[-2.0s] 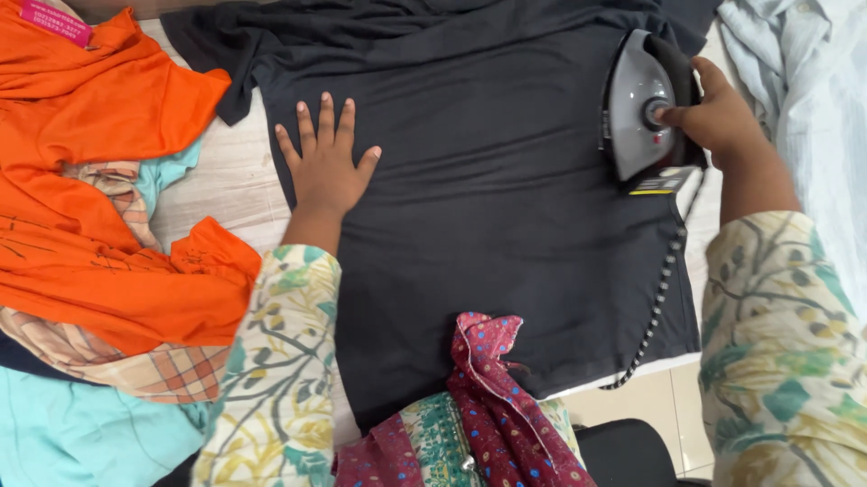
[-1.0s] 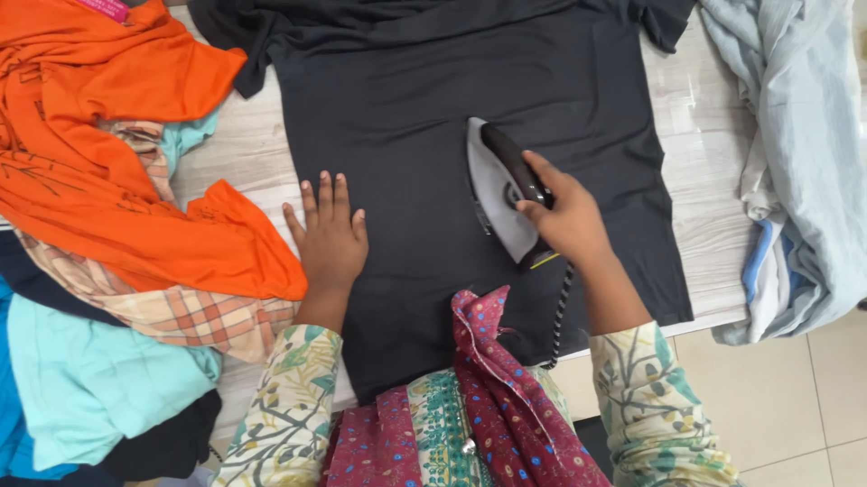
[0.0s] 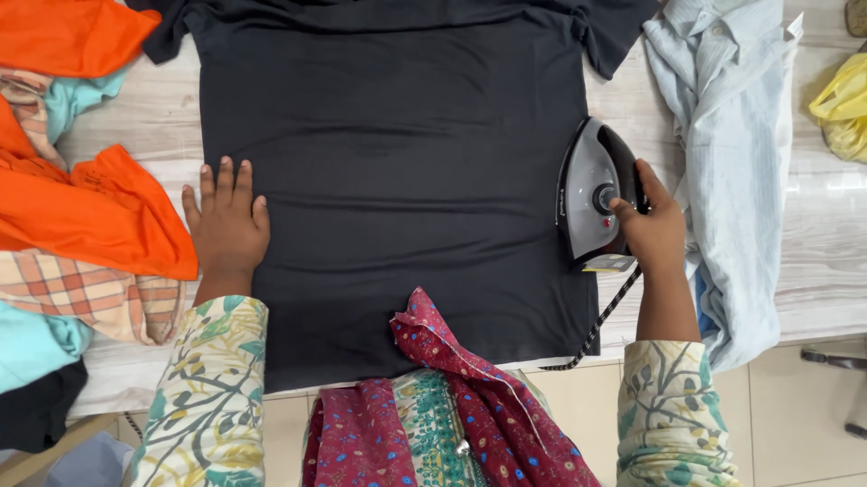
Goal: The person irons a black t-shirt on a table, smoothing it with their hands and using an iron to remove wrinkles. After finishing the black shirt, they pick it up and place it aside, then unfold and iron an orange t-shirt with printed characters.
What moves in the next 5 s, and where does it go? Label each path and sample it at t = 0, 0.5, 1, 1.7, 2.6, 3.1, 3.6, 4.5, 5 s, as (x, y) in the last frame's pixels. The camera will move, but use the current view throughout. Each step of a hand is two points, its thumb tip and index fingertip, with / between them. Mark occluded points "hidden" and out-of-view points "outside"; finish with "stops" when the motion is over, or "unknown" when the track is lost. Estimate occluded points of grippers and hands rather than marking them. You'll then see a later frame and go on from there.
gray and black iron: (599, 196) (613, 195) (310, 226) (569, 235) (559, 180) (542, 117) (545, 77) (416, 163) (510, 128)
black t-shirt: (400, 169) (405, 169) (384, 145) (385, 155) (390, 160) (391, 167) (389, 165) (383, 179) (395, 170)
left hand: (261, 198)/(244, 164) (258, 199)/(230, 163) (281, 182)/(264, 141) (277, 185)/(266, 145) (518, 279)/(542, 236) (526, 295)/(549, 259) (525, 294)/(548, 260) (342, 175)/(316, 131) (345, 181)/(318, 134)
right hand: (614, 206)/(643, 163) (618, 202)/(651, 165) (337, 243)/(347, 185) (582, 243)/(611, 211) (589, 211)/(603, 183) (562, 121)/(581, 99) (566, 75)/(581, 54) (428, 171)/(443, 142) (512, 129)/(530, 113)

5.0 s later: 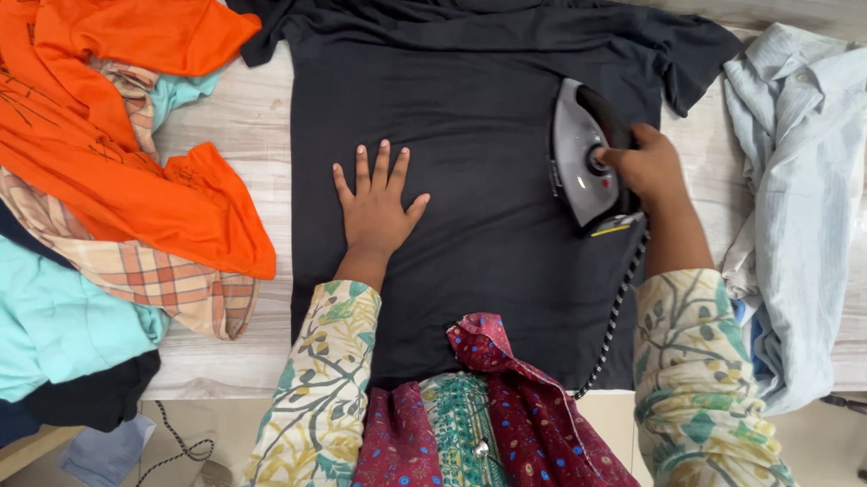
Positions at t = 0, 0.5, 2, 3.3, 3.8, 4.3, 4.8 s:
gray and black iron: (593, 157) (595, 148) (485, 75) (329, 44) (333, 115) (380, 171) (570, 202)
black t-shirt: (474, 189) (469, 169) (459, 181) (427, 169) (430, 169) (471, 168) (454, 178)
left hand: (426, 197)/(404, 151) (426, 214)/(410, 165) (471, 293)/(477, 252) (371, 275)/(393, 246) (325, 190)/(331, 198) (352, 106)/(336, 58) (348, 78)/(326, 31)
right hand: (598, 158)/(613, 143) (600, 171)/(633, 148) (506, 72)/(523, 40) (384, 50)/(380, 17) (355, 128)/(383, 87) (394, 193)/(419, 139) (576, 210)/(615, 178)

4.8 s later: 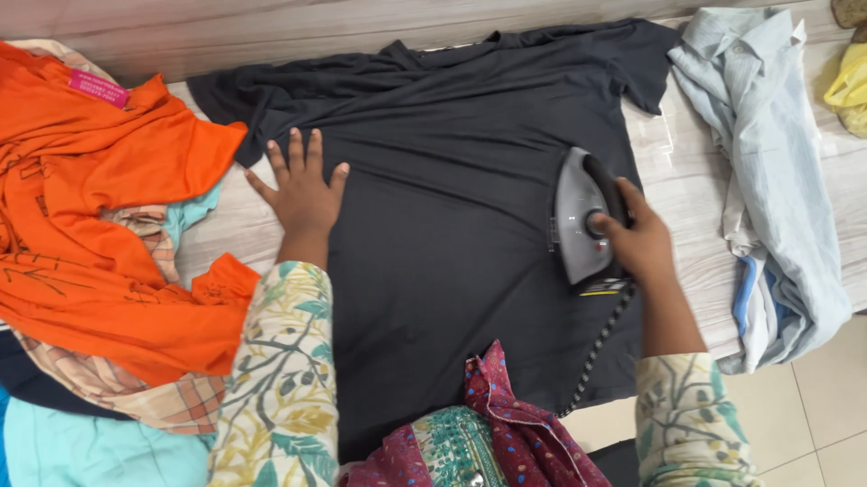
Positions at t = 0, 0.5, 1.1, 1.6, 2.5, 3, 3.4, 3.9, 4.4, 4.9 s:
gray and black iron: (591, 219) (665, 216) (700, 200) (700, 200) (700, 200) (700, 200) (700, 200) (700, 200) (694, 203) (682, 282)
black t-shirt: (467, 223) (480, 219) (468, 223) (456, 197) (453, 196) (460, 196) (460, 198) (459, 210) stops
left hand: (345, 167)/(314, 133) (391, 228)/(354, 184) (377, 238)/(331, 198) (362, 178)/(323, 142) (437, 326)/(429, 280) (424, 353)/(395, 312) (422, 354)/(386, 315) (419, 342)/(385, 306) (431, 350)/(408, 316) (418, 351)/(392, 318)
right hand: (595, 220)/(621, 179) (673, 213)/(703, 172) (597, 199)/(608, 162) (545, 138)/(562, 104) (478, 350)/(460, 301) (559, 317)/(579, 274) (568, 322)/(598, 278) (586, 339)/(611, 292) (698, 209)/(728, 177) (692, 257)/(721, 219)

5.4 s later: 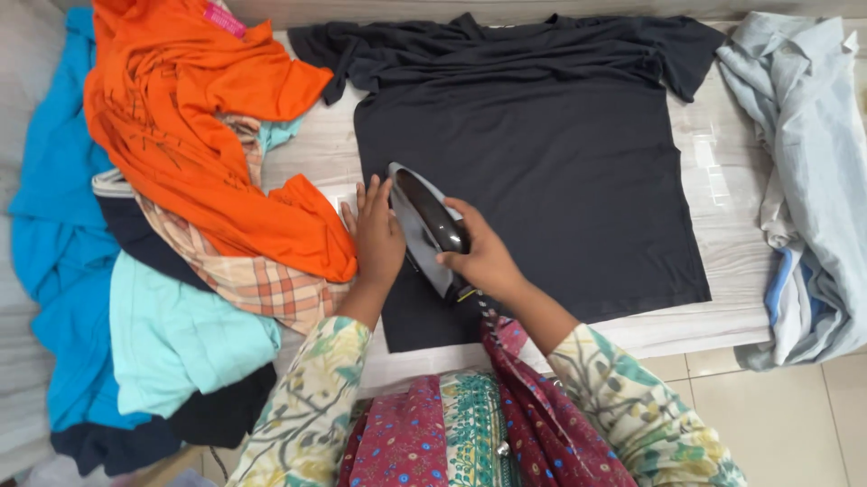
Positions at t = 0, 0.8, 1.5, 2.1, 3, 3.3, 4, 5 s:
gray and black iron: (429, 230) (491, 192) (597, 186) (652, 192) (474, 263) (494, 259) (566, 267) (502, 273)
left hand: (391, 213)/(387, 181) (395, 198)/(382, 170) (393, 199)/(380, 171) (389, 203)/(376, 175) (409, 261)/(397, 229) (397, 263)/(386, 231) (429, 270)/(412, 235) (417, 280)/(405, 248)
right hand: (439, 259)/(447, 198) (497, 212)/(511, 160) (602, 201)/(619, 153) (659, 208)/(676, 162) (476, 286)/(491, 229) (503, 284)/(514, 228) (572, 280)/(587, 228) (510, 298)/(526, 265)

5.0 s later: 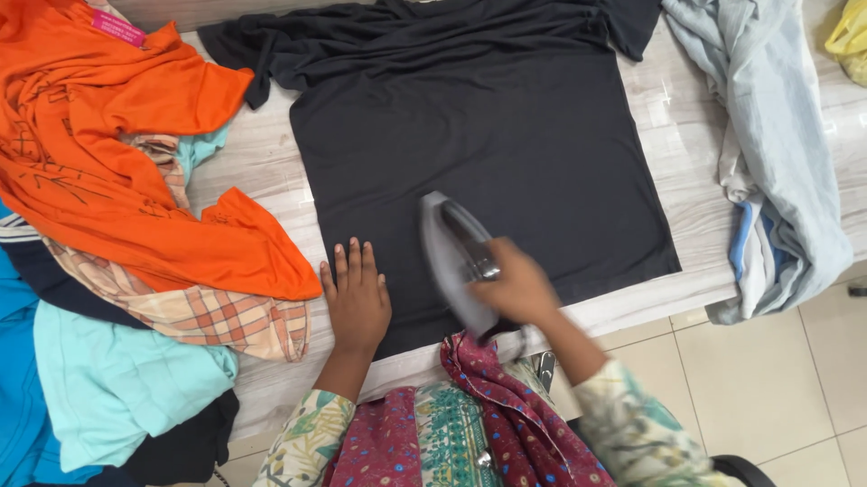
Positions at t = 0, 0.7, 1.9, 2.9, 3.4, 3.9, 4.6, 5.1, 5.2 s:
gray and black iron: (463, 264) (640, 248) (649, 202) (483, 172) (637, 156) (676, 219) (533, 193) (448, 162) (465, 157)
black t-shirt: (474, 156) (474, 156) (474, 156) (474, 156) (474, 156) (491, 174) (480, 180) (480, 163) (481, 163)
left hand: (382, 278)/(365, 246) (375, 279)/(359, 248) (409, 228)/(392, 196) (392, 201)/(376, 169) (393, 203)/(375, 172) (399, 238)/(380, 207) (383, 189)/(360, 154) (364, 190)/(350, 158) (365, 190)/(350, 157)
right hand: (476, 288)/(490, 250) (649, 265)/(671, 233) (655, 212)/(675, 169) (494, 183)/(490, 132) (642, 162)/(663, 123) (683, 229)/(711, 186) (539, 229)/(548, 161) (459, 173)/(465, 119) (474, 168)/(483, 112)

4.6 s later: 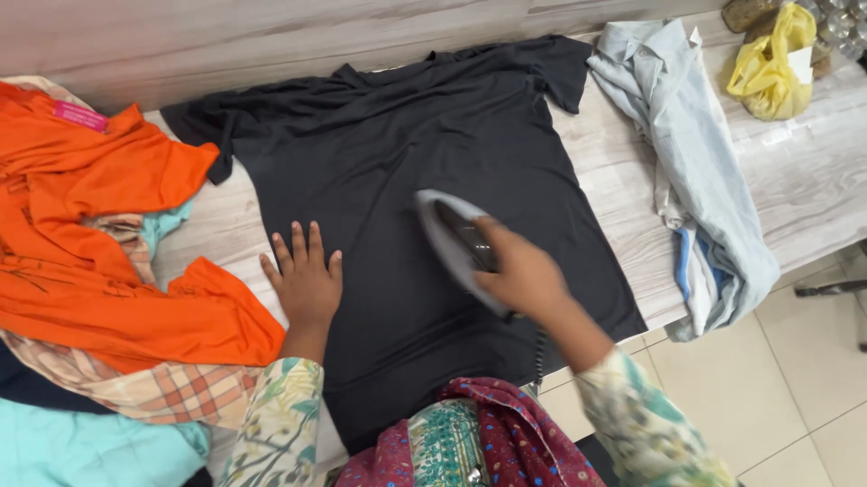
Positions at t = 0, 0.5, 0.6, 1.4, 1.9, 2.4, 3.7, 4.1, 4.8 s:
gray and black iron: (465, 250) (387, 228) (403, 222) (510, 192) (584, 182) (534, 201) (667, 185) (667, 185) (557, 215)
black t-shirt: (427, 237) (416, 218) (417, 218) (429, 233) (464, 224) (476, 231) (487, 230) (506, 250) (440, 265)
left hand: (337, 254)/(312, 224) (319, 257)/(303, 228) (319, 257)/(302, 228) (317, 259)/(299, 232) (360, 243)/(324, 222) (378, 256)/(345, 233) (389, 331)/(371, 311) (396, 354)/(386, 355) (367, 314)/(341, 284)
right hand: (483, 277)/(482, 216) (405, 234)/(405, 184) (418, 227)/(421, 177) (512, 190)/(518, 141) (577, 185)/(584, 137) (527, 201)/(521, 151) (570, 292)/(574, 254) (648, 235)/(666, 208) (569, 233)/(574, 208)

